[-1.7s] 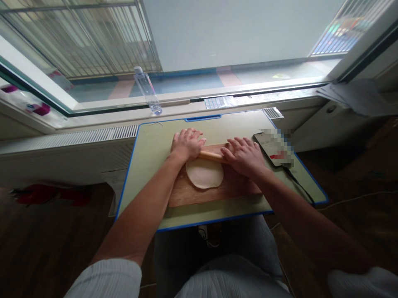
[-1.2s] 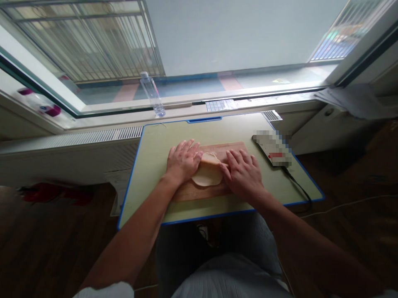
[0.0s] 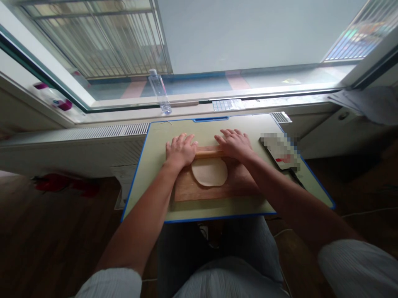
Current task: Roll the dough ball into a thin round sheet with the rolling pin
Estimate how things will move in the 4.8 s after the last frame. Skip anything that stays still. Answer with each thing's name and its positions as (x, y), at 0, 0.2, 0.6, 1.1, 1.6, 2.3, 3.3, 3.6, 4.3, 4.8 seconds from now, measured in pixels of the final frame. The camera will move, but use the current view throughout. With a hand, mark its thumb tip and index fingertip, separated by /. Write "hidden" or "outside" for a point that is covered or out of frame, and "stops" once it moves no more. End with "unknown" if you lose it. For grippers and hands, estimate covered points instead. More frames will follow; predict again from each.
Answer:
wooden rolling pin: (209, 153) (208, 151) (209, 154) (210, 161) (209, 166) (210, 162) (209, 153) (209, 156) (211, 166) (213, 169)
left hand: (196, 142)/(193, 136) (196, 138)/(193, 132) (197, 143)/(195, 135) (197, 157)/(194, 147) (193, 152)/(188, 140) (196, 144)/(193, 138) (194, 130)/(192, 133) (196, 136)/(193, 136) (199, 152)/(195, 145) (199, 161)/(195, 152)
right hand: (216, 136)/(219, 131) (216, 132)/(220, 130) (219, 138)/(222, 132) (220, 155)/(225, 145) (221, 161)/(225, 149) (221, 146)/(225, 138) (221, 134)/(227, 132) (222, 139)/(227, 133) (223, 153)/(229, 141) (225, 158)/(229, 147)

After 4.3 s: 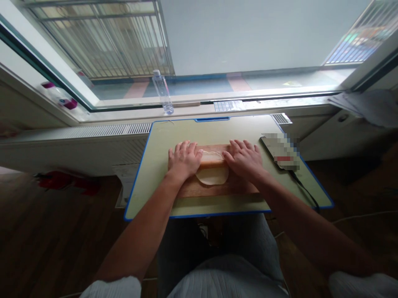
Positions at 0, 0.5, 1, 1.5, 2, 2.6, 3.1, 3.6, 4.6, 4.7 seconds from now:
wooden rolling pin: (212, 164) (214, 167) (212, 163) (211, 159) (210, 156) (209, 152) (209, 150) (210, 150) (210, 153) (209, 154)
left hand: (200, 150)/(197, 144) (201, 159)/(197, 150) (201, 151)/(197, 145) (200, 146)/(197, 142) (196, 137)/(194, 143) (193, 130)/(191, 134) (193, 126)/(191, 130) (192, 124)/(192, 127) (195, 133)/(194, 135) (195, 134)/(194, 136)
right hand: (224, 151)/(230, 141) (226, 156)/(230, 146) (223, 150)/(227, 140) (220, 145)/(225, 137) (218, 140)/(225, 134) (220, 133)/(225, 130) (220, 130)/(225, 127) (221, 128)/(225, 126) (219, 137)/(224, 132) (218, 138)/(223, 133)

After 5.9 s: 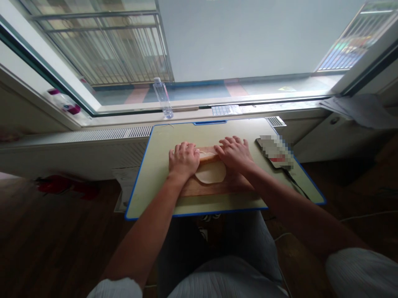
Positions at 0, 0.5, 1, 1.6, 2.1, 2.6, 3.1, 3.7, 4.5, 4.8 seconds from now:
left hand: (197, 150)/(195, 148) (196, 141)/(195, 143) (196, 143)/(195, 144) (198, 148)/(197, 146) (200, 153)/(197, 149) (198, 152)/(196, 143) (199, 151)/(197, 145) (197, 144)/(195, 140) (198, 147)/(196, 144) (199, 149)/(197, 146)
right hand: (217, 148)/(218, 147) (212, 142)/(216, 139) (214, 144)/(217, 138) (215, 148)/(219, 142) (216, 153)/(221, 146) (215, 145)/(220, 140) stops

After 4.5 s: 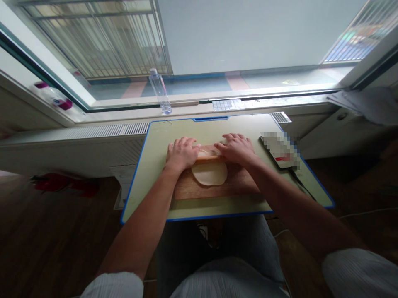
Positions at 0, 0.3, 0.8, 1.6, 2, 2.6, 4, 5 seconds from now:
wooden rolling pin: (209, 159) (209, 161) (211, 165) (212, 174) (211, 175) (212, 175) (210, 166) (212, 175)
left hand: (198, 145)/(196, 141) (199, 148)/(197, 144) (199, 156)/(197, 148) (203, 174)/(198, 159) (197, 169)/(193, 156) (199, 162)/(195, 149) (196, 143)/(193, 140) (199, 162)/(196, 151)
right hand: (216, 143)/(222, 136) (216, 145)/(222, 137) (218, 153)/(223, 143) (224, 169)/(228, 156) (224, 171)/(228, 156) (218, 157)/(226, 144) (219, 144)/(225, 135) (221, 158)/(226, 144)

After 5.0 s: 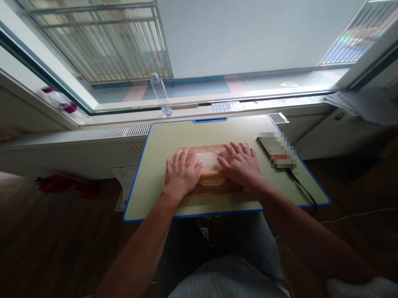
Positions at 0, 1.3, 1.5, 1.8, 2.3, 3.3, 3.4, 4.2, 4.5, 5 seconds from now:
wooden rolling pin: (211, 174) (212, 181) (212, 178) (211, 173) (210, 169) (209, 164) (209, 163) (209, 159) stops
left hand: (198, 161)/(196, 151) (199, 172)/(198, 160) (199, 168)/(197, 156) (200, 160)/(197, 150) (200, 150)/(197, 145) (197, 141)/(193, 142) (196, 140)/(193, 142) (195, 134)/(193, 137) stops
right hand: (220, 157)/(225, 144) (223, 168)/(226, 154) (222, 164)/(225, 150) (218, 158)/(223, 145) (216, 150)/(221, 144) (218, 142)/(221, 139) (218, 140)/(221, 137) (218, 133)/(221, 132) stops

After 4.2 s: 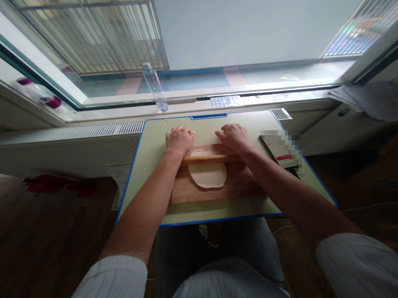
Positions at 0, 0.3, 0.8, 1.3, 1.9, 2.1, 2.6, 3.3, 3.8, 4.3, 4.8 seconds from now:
wooden rolling pin: (208, 159) (208, 158) (208, 159) (209, 163) (209, 168) (209, 170) (209, 175) (211, 185) (211, 191) (211, 186) (214, 185)
left hand: (193, 132)/(191, 135) (192, 131)/(191, 134) (193, 133)/(191, 136) (197, 140)/(193, 137) (198, 147)/(194, 142) (198, 150)/(195, 145) (198, 157)/(195, 147) (198, 173)/(195, 159) (200, 187)/(197, 172) (203, 184)/(196, 168) (205, 187)/(204, 176)
right hand: (217, 131)/(221, 130) (218, 129)/(221, 129) (217, 131)/(221, 129) (217, 138)/(221, 132) (218, 145)/(223, 139) (218, 147)/(223, 141) (218, 155)/(225, 142) (221, 170)/(226, 154) (222, 181)/(225, 167) (223, 167)/(225, 158) (224, 198)/(225, 175)

